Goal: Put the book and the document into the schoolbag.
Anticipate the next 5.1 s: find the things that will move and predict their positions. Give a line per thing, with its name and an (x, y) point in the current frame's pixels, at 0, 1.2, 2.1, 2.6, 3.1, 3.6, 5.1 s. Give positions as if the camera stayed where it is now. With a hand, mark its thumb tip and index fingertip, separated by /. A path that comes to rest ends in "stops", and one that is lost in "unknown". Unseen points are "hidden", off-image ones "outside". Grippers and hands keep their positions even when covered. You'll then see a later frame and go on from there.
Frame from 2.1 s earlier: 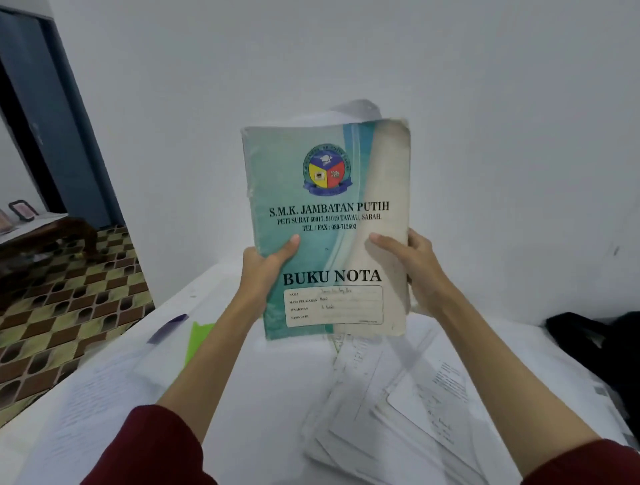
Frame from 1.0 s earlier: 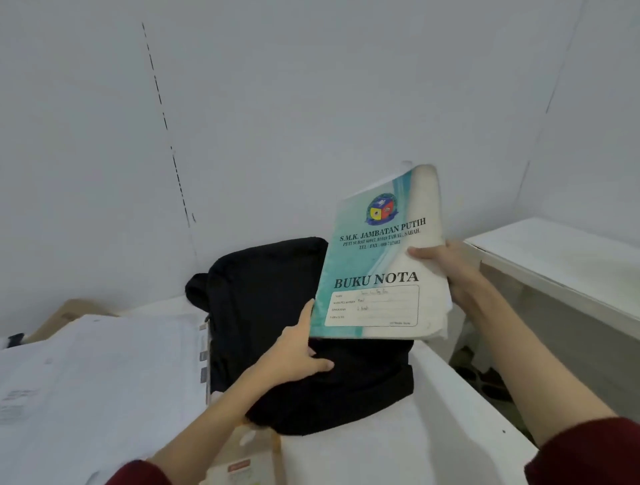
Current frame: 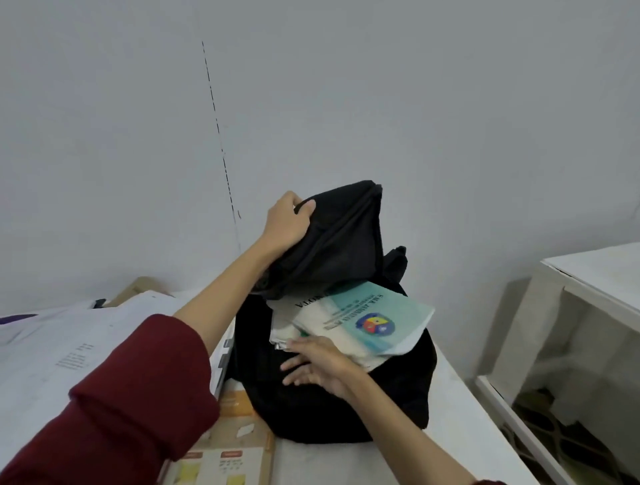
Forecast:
teal Buku Nota notebook: (355, 320) (325, 309) (351, 318) hidden hidden hidden hidden
stack of loose lined papers: (85, 360) (85, 360) (85, 360) (34, 387) (28, 383) (43, 379) outside
left hand: (310, 197)/(302, 209) (306, 187)/(297, 200) (208, 319)/(213, 328) outside (48, 358)/(45, 355) (84, 333)/(77, 337) outside
right hand: (284, 345)/(285, 353) (321, 325)/(334, 302) (249, 313)/(260, 328) (60, 377)/(81, 351) (175, 354)/(219, 340) (183, 342)/(216, 343) (59, 285)/(75, 281)

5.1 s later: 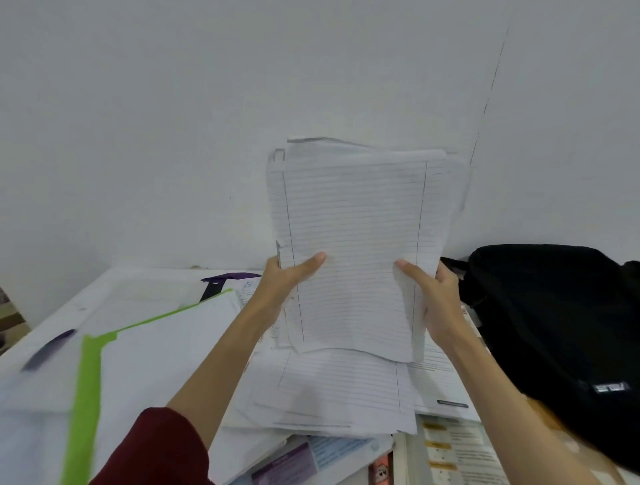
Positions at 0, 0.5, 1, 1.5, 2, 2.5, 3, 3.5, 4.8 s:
stack of loose lined papers: (360, 255) (346, 260) (322, 354) (324, 346) (316, 243) (304, 248) (303, 238) (296, 240) (185, 365)
left hand: (323, 252)/(303, 247) (315, 268)/(292, 264) (296, 334)/(281, 327) (307, 317)/(293, 311) (294, 223)/(274, 225) (264, 211)/(249, 222) (276, 249)/(278, 269) (261, 242)/(263, 268) (177, 341)/(176, 339)
right hand: (398, 262)/(398, 260) (388, 272)/(381, 265) (369, 332)/(387, 337) (362, 315)/(369, 304) (370, 240)/(371, 236) (349, 225)/(348, 225) (342, 251)/(346, 252) (330, 240)/(334, 242) (246, 328)/(252, 321)

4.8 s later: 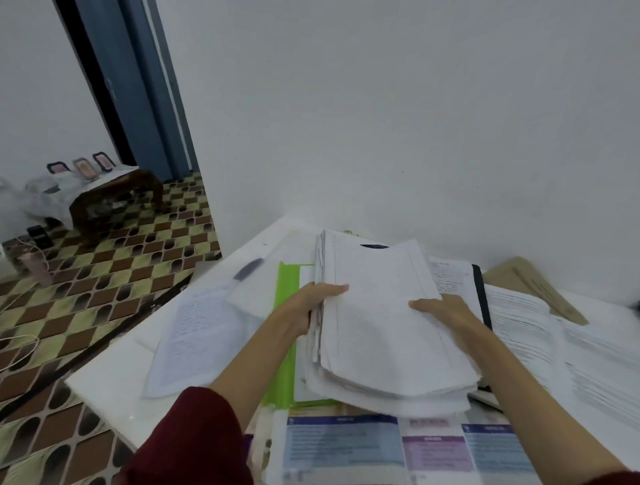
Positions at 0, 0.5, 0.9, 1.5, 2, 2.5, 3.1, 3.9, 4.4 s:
stack of loose lined papers: (382, 320) (500, 184) (563, 254) (568, 256) (562, 258) (543, 234) (359, 323) (396, 331) (386, 340)
left hand: (353, 294)/(346, 292) (438, 206)/(441, 192) (523, 225)/(511, 211) (524, 243)/(499, 228) (519, 252)/(489, 246) (507, 228)/(460, 229) (314, 303)/(304, 315) (353, 304)/(354, 306) (354, 299)/(342, 305)
right hand: (408, 303)/(410, 298) (563, 201)/(542, 199) (624, 249)/(632, 247) (597, 281)/(608, 268) (622, 279)/(609, 270) (575, 250)/(584, 246) (380, 304)/(398, 298) (426, 325)/(441, 326) (405, 306)/(442, 280)

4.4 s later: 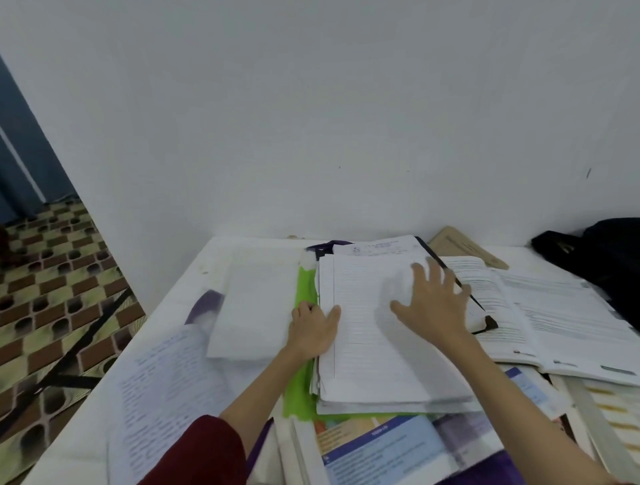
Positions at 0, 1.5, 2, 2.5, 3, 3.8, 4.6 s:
black schoolbag: (605, 260) (605, 260) (605, 260) (605, 260) (605, 260) (605, 260) outside
stack of loose lined papers: (382, 335) (391, 335) (400, 334) (411, 234) (425, 217) (529, 224) outside
green folder with clear cover: (365, 350) (365, 350) (393, 333) (395, 220) (419, 202) (546, 207) outside
left hand: (336, 305)/(320, 314) (363, 262)/(376, 258) (343, 298)/(336, 297) (352, 198)/(335, 187) (385, 236)/(377, 222) (470, 228)/(457, 226) outside
right hand: (392, 297)/(415, 263) (402, 272)/(394, 274) (415, 293)/(445, 307) (448, 202)/(446, 207) (459, 214)/(455, 211) (553, 231)/(541, 220) outside

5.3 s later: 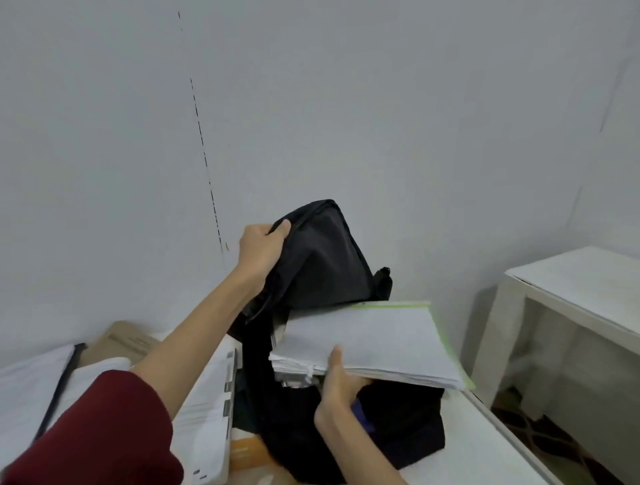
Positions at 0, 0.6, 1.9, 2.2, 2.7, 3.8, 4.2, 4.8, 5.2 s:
black schoolbag: (335, 340) (329, 349) (367, 354) (360, 354) (357, 342) (166, 335) stops
stack of loose lined papers: (360, 342) (342, 354) (334, 350) (322, 348) (336, 339) hidden hidden hidden hidden
green folder with clear cover: (368, 342) (349, 357) (337, 353) (326, 351) (344, 342) hidden hidden hidden hidden
black document folder with clear cover: (35, 395) (35, 395) (35, 395) (35, 395) (35, 395) (35, 395) outside outside outside
left hand: (285, 218)/(282, 235) (302, 231)/(280, 251) (311, 232)/(298, 251) (306, 225)/(294, 243) (297, 219)/(287, 238) outside outside outside outside
right hand: (332, 346)/(354, 358) (401, 331)/(419, 325) (319, 352)/(312, 380) (344, 379)/(338, 369) (292, 380)/(278, 350) outside outside (42, 404)/(41, 410) (26, 387)/(53, 398)

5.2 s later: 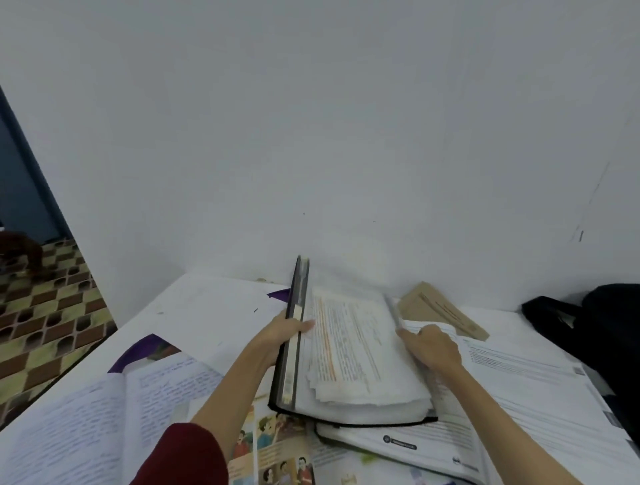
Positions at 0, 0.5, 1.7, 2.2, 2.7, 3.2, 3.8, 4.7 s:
black schoolbag: (602, 340) (602, 340) (602, 340) (625, 414) outside outside outside outside
black document folder with clear cover: (350, 350) (353, 278) outside outside outside outside outside outside
left hand: (318, 322)/(308, 317) (316, 287)/(313, 276) outside outside outside outside outside outside
right hand: (396, 326)/(414, 344) (395, 284)/(400, 272) outside outside outside outside outside outside

